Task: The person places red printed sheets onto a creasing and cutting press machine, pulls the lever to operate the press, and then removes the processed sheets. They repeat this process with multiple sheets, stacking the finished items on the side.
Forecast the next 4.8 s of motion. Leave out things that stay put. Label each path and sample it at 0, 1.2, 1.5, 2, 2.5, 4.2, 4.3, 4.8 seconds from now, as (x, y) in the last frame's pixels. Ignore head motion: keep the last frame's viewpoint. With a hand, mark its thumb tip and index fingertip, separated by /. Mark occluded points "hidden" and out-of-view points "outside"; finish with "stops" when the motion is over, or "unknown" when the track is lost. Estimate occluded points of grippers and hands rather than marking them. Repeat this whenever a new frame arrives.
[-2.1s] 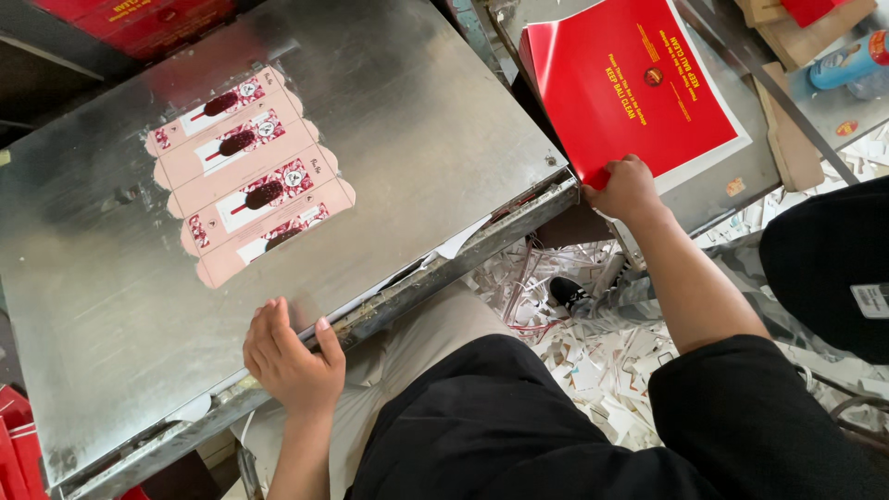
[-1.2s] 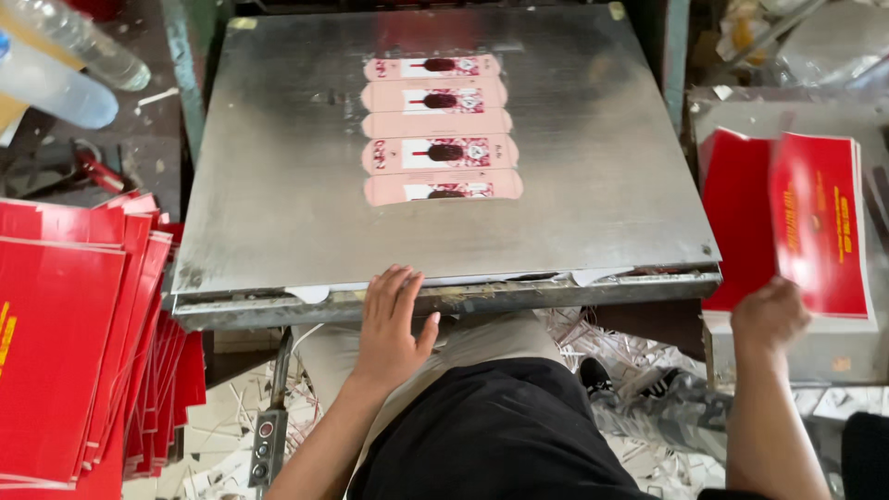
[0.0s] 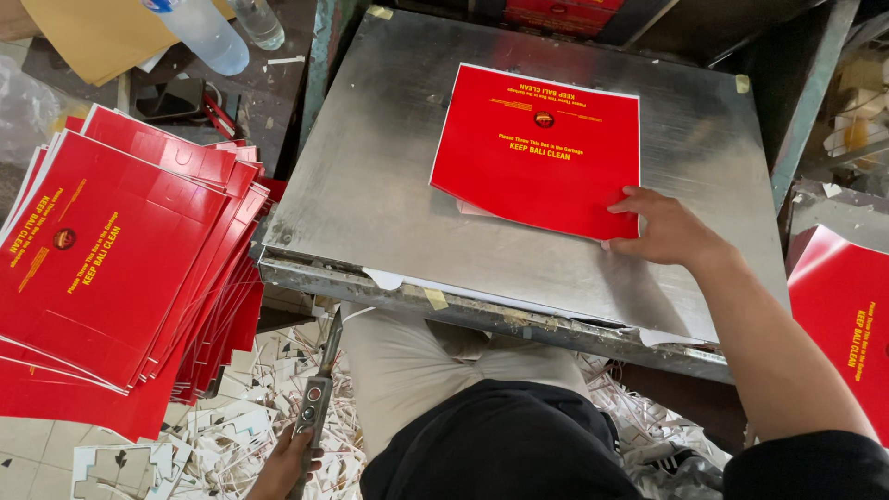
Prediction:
red printed sheet: (539, 150) hidden hidden hidden (100, 262) stops
red printed sheet: (850, 326) (850, 326) outside (876, 343) (871, 344) (568, 167) (556, 157) (538, 147)
left hand: (307, 434)/(314, 440) (373, 369)/(353, 340) (377, 370)/(356, 335) (432, 333)/(413, 292) (449, 300)/(419, 275) (126, 377)/(86, 401) (172, 379)/(127, 393) (307, 441)/(316, 448)
right hand: (608, 257)/(610, 215) (821, 355)/(835, 371) (756, 384)/(779, 398) (762, 386)/(782, 399) (764, 391)/(783, 415) (651, 276)/(648, 244) (643, 259)/(635, 229) (612, 255)/(607, 225)

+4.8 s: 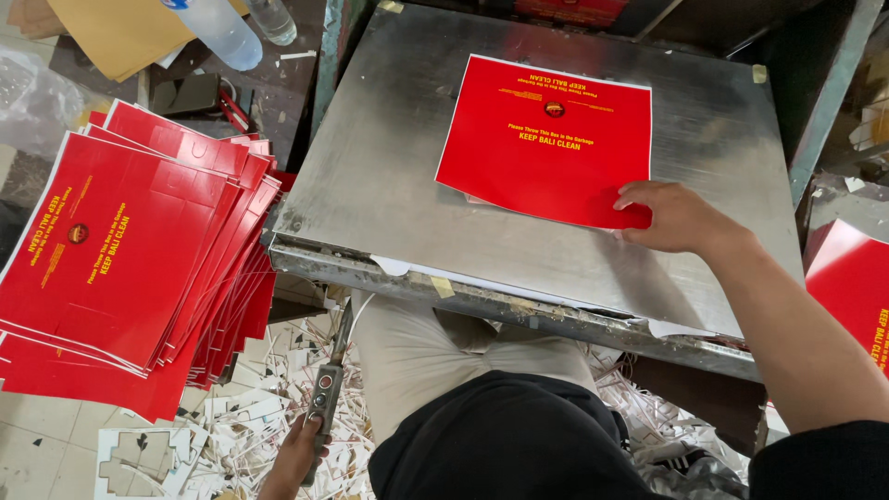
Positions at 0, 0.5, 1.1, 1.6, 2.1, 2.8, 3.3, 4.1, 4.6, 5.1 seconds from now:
red printed sheet: (547, 139) (552, 143) (552, 143) (552, 143) (552, 143) (552, 143) (389, 105) (133, 254) stops
red printed sheet: (854, 292) (854, 292) outside outside outside outside (650, 141) (540, 133) (555, 137) (615, 101)
hinged steel press platen: (545, 169) (545, 169) (545, 169) (545, 169) (545, 169) (545, 169) (545, 169) (545, 169) (545, 169) (573, 124)
left hand: (316, 427)/(325, 434) (308, 416)/(303, 409) (422, 356)/(401, 321) (427, 355)/(409, 320) (464, 190)/(445, 146) (434, 203)/(424, 200) (299, 206)/(311, 205) (311, 394)/(303, 400) (319, 419)/(322, 413) (390, 362)/(363, 331)
right hand: (620, 247)/(616, 218) (827, 265)/(847, 257) (777, 392)/(793, 405) (771, 391)/(797, 402) (783, 396)/(789, 418) outside/(886, 433) (716, 294)/(720, 263) (604, 243)/(619, 200) (593, 249)/(613, 208) (693, 278)/(729, 236)

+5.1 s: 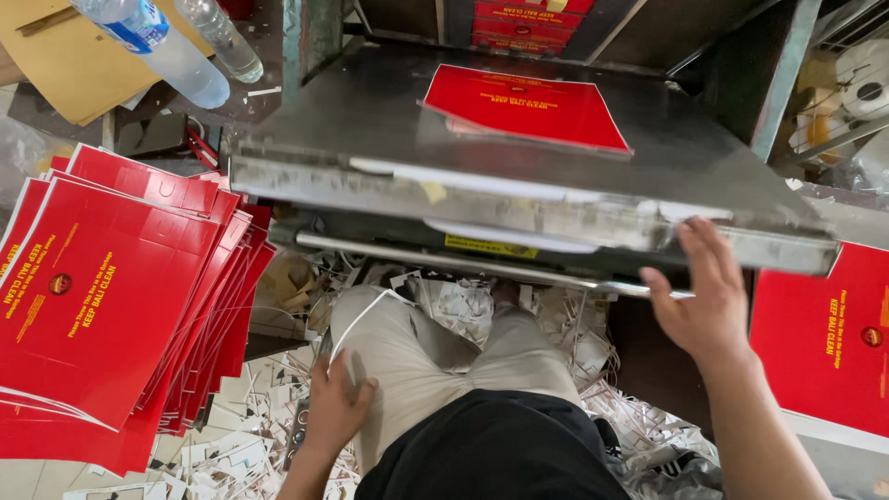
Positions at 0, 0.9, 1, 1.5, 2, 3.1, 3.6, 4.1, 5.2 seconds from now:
red printed sheet: (525, 108) (525, 108) (525, 108) (525, 108) (525, 108) (86, 246) (111, 278) stops
red printed sheet: (831, 331) (833, 326) (847, 327) (840, 330) (827, 327) (530, 170) (508, 159) (516, 159) hidden
red printed sheet: hidden hidden (831, 307) (831, 307) (831, 307) (831, 307) (831, 307) (831, 307) (838, 326)
hinged steel press platen: (528, 146) (564, 16) (568, 1) (510, 181) (513, 190) stops
left hand: (371, 389)/(342, 360) (428, 345)/(414, 316) (431, 307)/(418, 278) (426, 314)/(399, 293) (419, 326)/(397, 301) (103, 394)/(104, 398) (294, 439)/(292, 449) (299, 455)/(303, 453) (427, 364)/(414, 335)
right hand: (652, 282)/(679, 240) (771, 388)/(775, 394) (802, 396)/(801, 401) (771, 393)/(770, 403) (760, 388)/(770, 393) (612, 264)/(611, 233) (585, 250)/(580, 223) (555, 261)/(569, 216) (739, 384)/(768, 391)

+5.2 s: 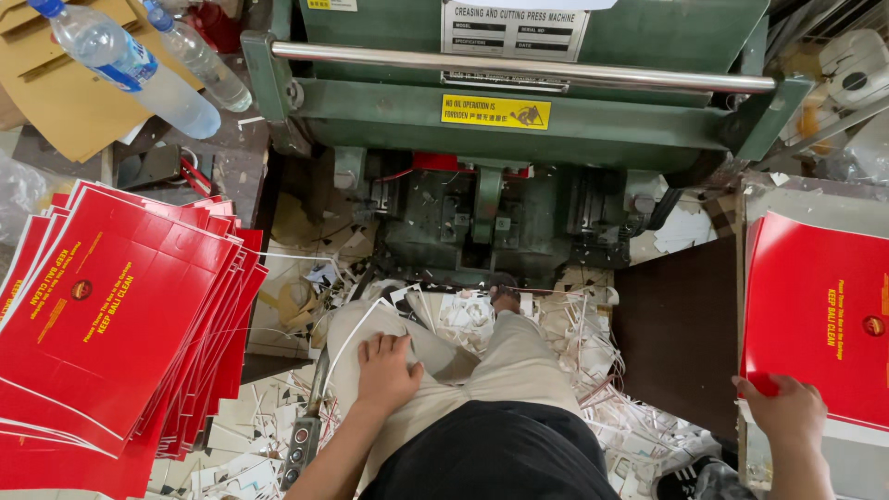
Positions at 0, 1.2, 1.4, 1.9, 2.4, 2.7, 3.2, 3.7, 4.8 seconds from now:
red printed sheet: hidden (491, 178) (492, 176) (120, 226) (87, 335) stops
red printed sheet: (822, 317) (869, 354) (826, 241) (497, 182) (468, 175) (467, 179) (472, 177) hidden hidden
red printed sheet: hidden (773, 316) (773, 316) (773, 316) (773, 316) (773, 316) (773, 316) (773, 316) (864, 319)
left hand: (421, 374)/(409, 346) (388, 275)/(379, 268) (396, 218)/(402, 226) (84, 385)/(89, 387) (173, 443)/(140, 455) (301, 472)/(310, 472) (298, 460)/(289, 450) (363, 397)/(348, 371) (401, 244)/(390, 220)
right hand: (738, 381)/(769, 386) (853, 382)/(859, 394) (832, 364)/(839, 346) (597, 273)/(592, 242) (564, 263)/(563, 213) (542, 261)/(556, 220) (528, 276)/(543, 229) (730, 305)/(759, 291) (840, 390)/(835, 394)

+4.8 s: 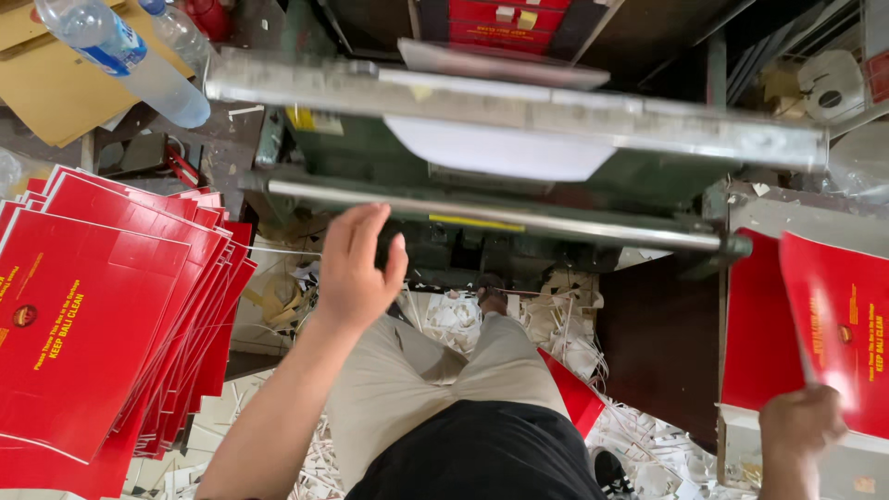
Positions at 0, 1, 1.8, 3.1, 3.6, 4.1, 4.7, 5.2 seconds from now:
red printed sheet: hidden (52, 266) (52, 312) (52, 312) hidden hidden hidden hidden
red printed sheet: (840, 326) hidden hidden (96, 209) (83, 290) stops
red printed sheet: (757, 326) (757, 326) (804, 328) hidden hidden hidden (481, 144) (481, 143)
press lever with button box: (280, 449) (280, 449) (280, 449) (280, 449) (280, 449) (274, 457) (265, 467) (276, 446)
left hand: (397, 241)/(386, 217) (54, 439)/(37, 465) (282, 295)/(240, 275) (55, 384)/(68, 385) (94, 404)/(79, 424) (285, 359)/(238, 346) (327, 439)/(289, 413) (344, 400)/(314, 368)
right hand: (812, 395)/(807, 398) (646, 91)/(655, 59) (742, 388)/(756, 387) unknown

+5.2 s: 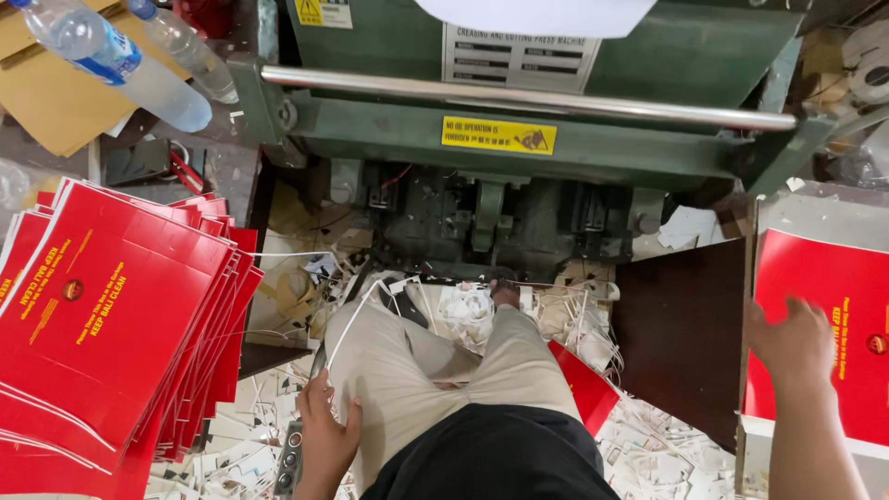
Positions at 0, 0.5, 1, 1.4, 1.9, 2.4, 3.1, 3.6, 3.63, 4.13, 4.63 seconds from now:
red printed sheet: (489, 146) (490, 145) (491, 144) (445, 301) (25, 323) (4, 378) (4, 378) (4, 378) (4, 378) hidden hidden
red printed sheet: (831, 333) (845, 332) (852, 247) (493, 161) hidden hidden (480, 169) (211, 286) (168, 280) (44, 361) (44, 361)
red printed sheet: hidden hidden (759, 342) (759, 342) (759, 342) (816, 337) (649, 196) (454, 126) (454, 120) hidden hidden
red printed sheet: hidden hidden hidden hidden hidden hidden (679, 387) (679, 387) (679, 387) (679, 387) (818, 402)
left hand: (357, 411)/(325, 379) (435, 370)/(417, 329) (370, 165)/(363, 178) (344, 362)/(351, 371) (54, 466)/(54, 484) (171, 375)/(112, 380) (399, 196)/(404, 218) (122, 464)/(128, 474) (100, 465)/(106, 482) (85, 455)/(30, 484) (290, 284)/(269, 267)
right hand: (746, 305)/(782, 313) (762, 400)/(772, 403) (865, 382)/(880, 372) (590, 244)/(584, 226) (670, 166)/(682, 131) (749, 391)/(773, 395) (745, 327)/(732, 303) (574, 167)/(576, 139) (576, 144)/(581, 117) (745, 349)/(782, 379) (765, 394)/(780, 398)

